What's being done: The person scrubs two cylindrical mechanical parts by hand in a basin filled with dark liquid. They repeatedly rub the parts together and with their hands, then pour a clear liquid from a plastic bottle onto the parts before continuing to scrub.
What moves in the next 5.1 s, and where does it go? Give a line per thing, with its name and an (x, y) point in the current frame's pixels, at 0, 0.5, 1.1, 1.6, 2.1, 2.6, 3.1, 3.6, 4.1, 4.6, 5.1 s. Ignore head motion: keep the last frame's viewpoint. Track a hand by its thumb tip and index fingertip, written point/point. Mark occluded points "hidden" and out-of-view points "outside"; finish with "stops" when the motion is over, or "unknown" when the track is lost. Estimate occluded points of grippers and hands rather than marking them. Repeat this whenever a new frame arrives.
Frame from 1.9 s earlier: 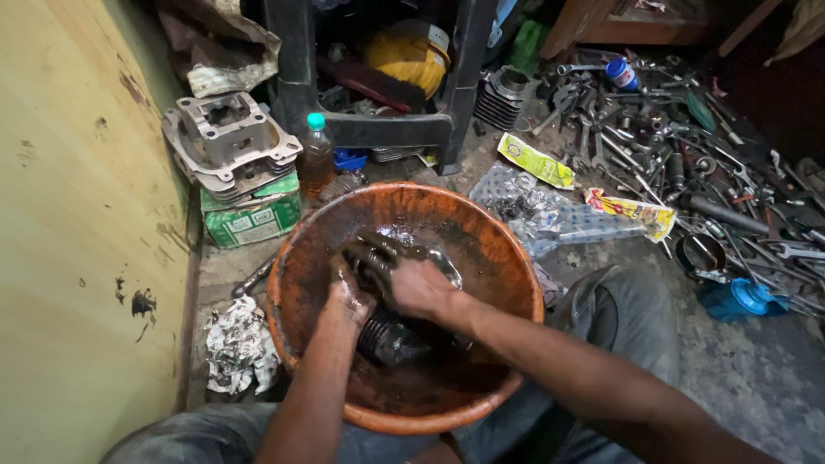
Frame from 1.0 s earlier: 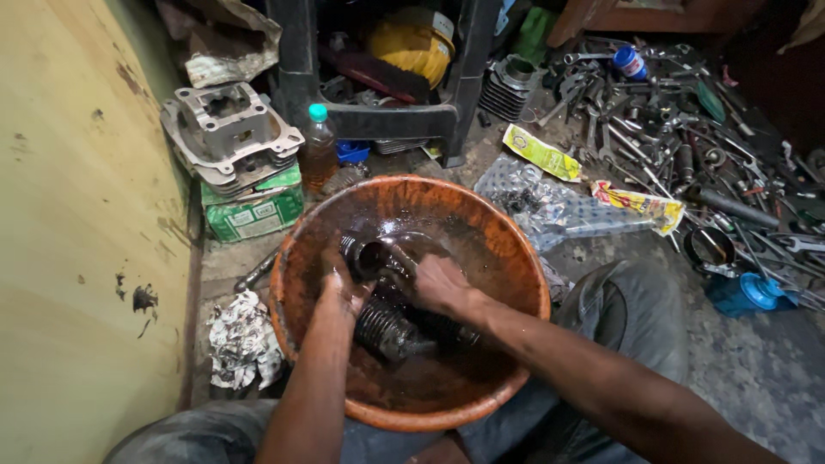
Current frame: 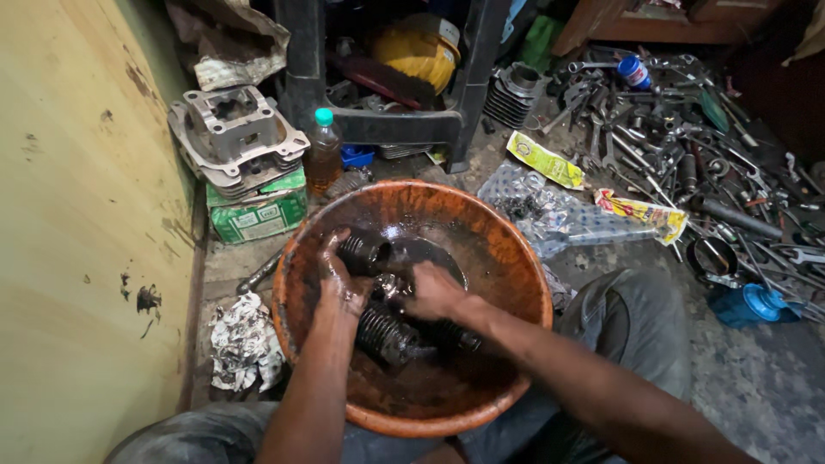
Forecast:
black ribbed rubber boot: (363, 253) (350, 253) (355, 262) (365, 255) (361, 248) (363, 254) (353, 253) (348, 263) (346, 268) (354, 261) (354, 261)
left hand: (344, 229)/(359, 231) (337, 235)/(347, 238) (349, 236)/(362, 238) (348, 234)/(363, 235) (339, 230)/(354, 230) (336, 226)/(354, 225) (327, 231)/(344, 230) (322, 238)/(342, 238) (330, 249)/(350, 248) unknown
right hand: (406, 298)/(384, 268) (420, 246)/(432, 243) (371, 277)/(346, 260) (403, 312)/(405, 297) (404, 300)/(393, 276) (379, 302)/(362, 278) (413, 254)/(413, 248) (389, 245)/(396, 248) (394, 287)/(387, 276) (410, 283)/(398, 278) (377, 311)/(367, 288)

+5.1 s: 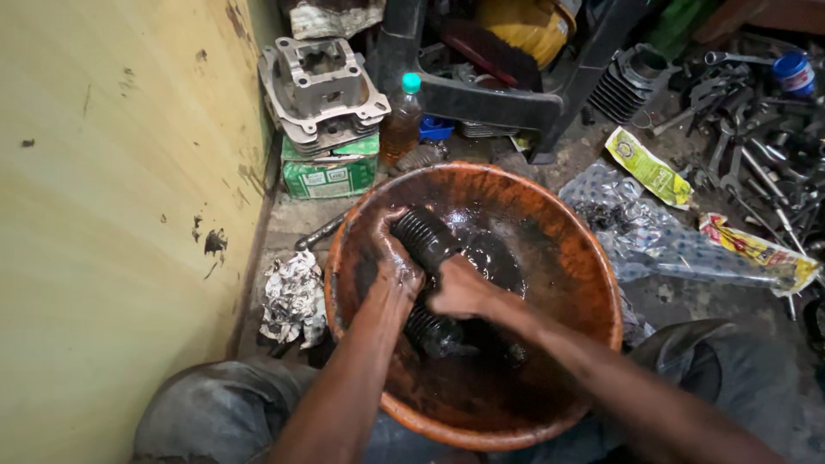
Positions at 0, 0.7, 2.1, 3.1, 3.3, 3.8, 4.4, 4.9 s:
black ribbed rubber boot: (425, 240) (411, 233) (436, 248) (410, 240) (402, 246) (418, 236) (424, 241) (421, 233)
left hand: (399, 209)/(416, 207) (382, 213)/(408, 211) (420, 217)/(437, 224) (390, 212)/(409, 211) (385, 210)/(407, 210) (385, 210)/(412, 209) (380, 207)/(413, 204) (371, 209)/(414, 198)
right hand: (437, 295)/(432, 269) (487, 245)/(500, 237) (451, 296)/(444, 271) (484, 243)/(482, 243) (466, 249)/(474, 246) (486, 260)/(450, 231) (456, 295)/(466, 288) (447, 297)/(421, 284)

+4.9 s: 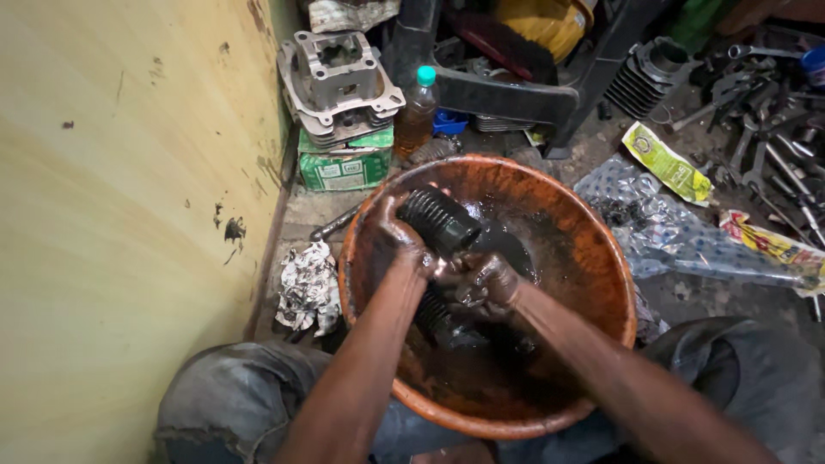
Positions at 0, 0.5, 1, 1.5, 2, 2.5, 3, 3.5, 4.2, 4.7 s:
black ribbed rubber boot: (438, 220) (412, 221) (425, 218) (429, 222) (423, 223) (419, 222) (420, 218) (424, 218) (424, 217) (416, 213)
left hand: (389, 195)/(432, 186) (392, 196)/(427, 193) (397, 186)/(428, 187) (406, 185)/(422, 189) (401, 186)/(418, 188) (394, 186)/(412, 187) (399, 187)/(418, 187) (404, 193)/(422, 191) (400, 194)/(424, 190) (380, 191)/(394, 172)
right hand: (462, 283)/(437, 271) (511, 253)/(506, 256) (491, 242)/(497, 242) (491, 249)/(495, 244) (498, 252)/(503, 248) (517, 252)/(521, 252) (462, 225)/(455, 235) (487, 250)/(464, 240) (450, 298)/(435, 244) (504, 236)/(488, 227)

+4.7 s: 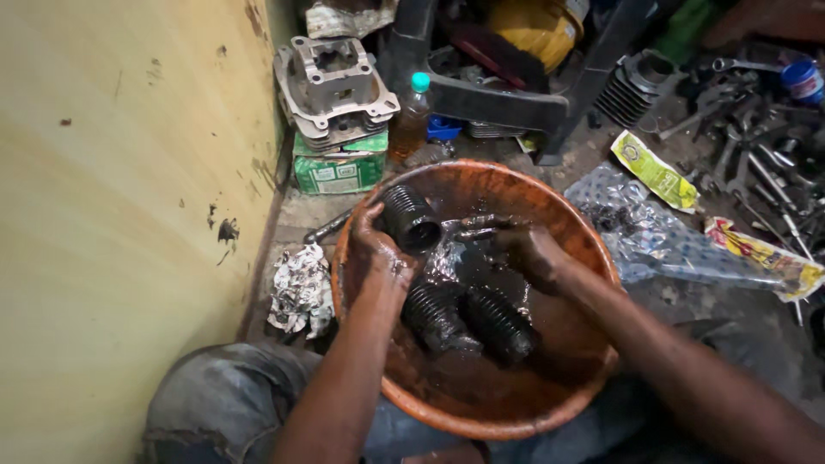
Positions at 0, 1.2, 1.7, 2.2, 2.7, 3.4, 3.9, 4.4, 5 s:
black ribbed rubber boot: (411, 219) (429, 232) (418, 218) (409, 225) (416, 223) (444, 232) (427, 227) (413, 223) (421, 222)
left hand: (376, 198)/(390, 179) (411, 199)/(422, 201) (382, 199)/(393, 183) (383, 193)/(397, 185) (397, 187)/(405, 182) (432, 199)/(435, 201) (406, 194)/(413, 191) (387, 194)/(420, 195) (389, 200)/(415, 195)
right hand: (498, 242)/(482, 234) (464, 289)/(475, 267) (455, 288)/(431, 259) (504, 266)/(510, 252) (497, 275)/(473, 229) (457, 286)/(462, 270) (472, 265)/(451, 239) (487, 242)/(501, 241) (494, 260)/(487, 235)

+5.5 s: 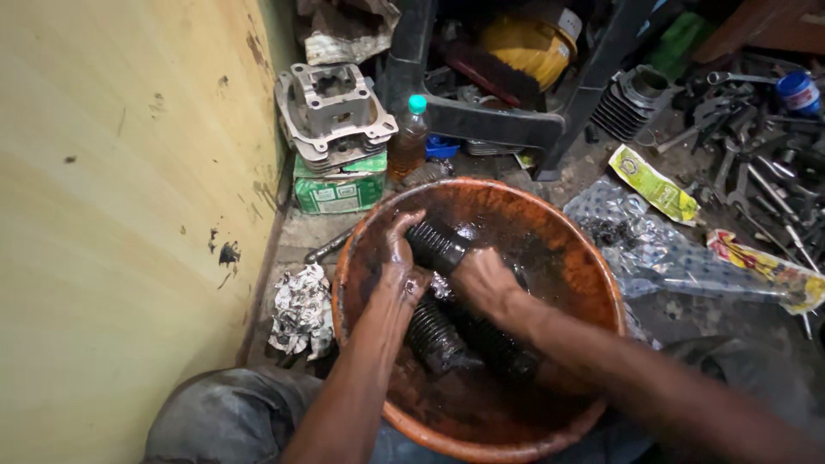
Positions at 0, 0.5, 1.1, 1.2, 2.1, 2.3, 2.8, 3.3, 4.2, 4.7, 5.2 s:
black ribbed rubber boot: (437, 246) (429, 247) (443, 242) (442, 241) (438, 247) (442, 247) (438, 246) (437, 252) (404, 233) (405, 238) (419, 239)
left hand: (418, 214)/(424, 210) (405, 220)/(417, 209) (414, 208)/(430, 206) (412, 208)/(431, 209) (412, 212)/(427, 213) (413, 215)/(428, 219) (409, 215)/(425, 209) (416, 219)/(428, 210) (376, 202)/(409, 204) (382, 204)/(421, 204) (396, 204)/(412, 204)
right hand: (468, 282)/(467, 278) (444, 294)/(421, 281) (466, 282)/(458, 274) (468, 286)/(466, 269) (449, 292)/(433, 266) (452, 297)/(439, 276) (455, 282)/(437, 273) (449, 300)/(436, 282) (493, 262)/(503, 260) (496, 273)/(499, 268) (502, 274)/(497, 261)

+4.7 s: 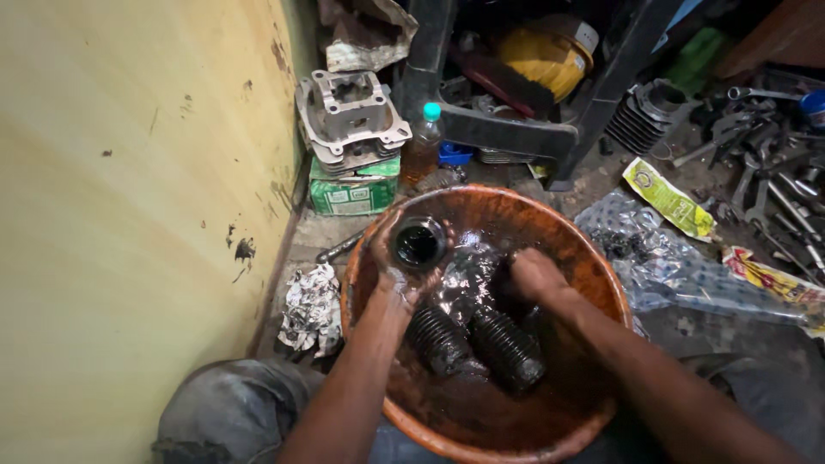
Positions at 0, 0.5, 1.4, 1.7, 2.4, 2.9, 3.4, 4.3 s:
black ribbed rubber boot: (418, 244) (431, 245) (443, 245) (465, 257) (478, 274) (473, 269) stops
left hand: (397, 209)/(434, 211) (410, 210)/(425, 210) (444, 218)/(428, 209) (495, 245)/(450, 224) (466, 234)/(474, 252) (435, 228)/(469, 242) (438, 230)/(441, 260) (438, 234)/(410, 249)
right hand: (507, 281)/(510, 276) (513, 282)/(509, 269) (470, 295)/(478, 264) (465, 296)/(465, 260) (504, 288)/(482, 255) (477, 284)/(484, 248) (471, 282)/(492, 239) (476, 273)/(473, 251)

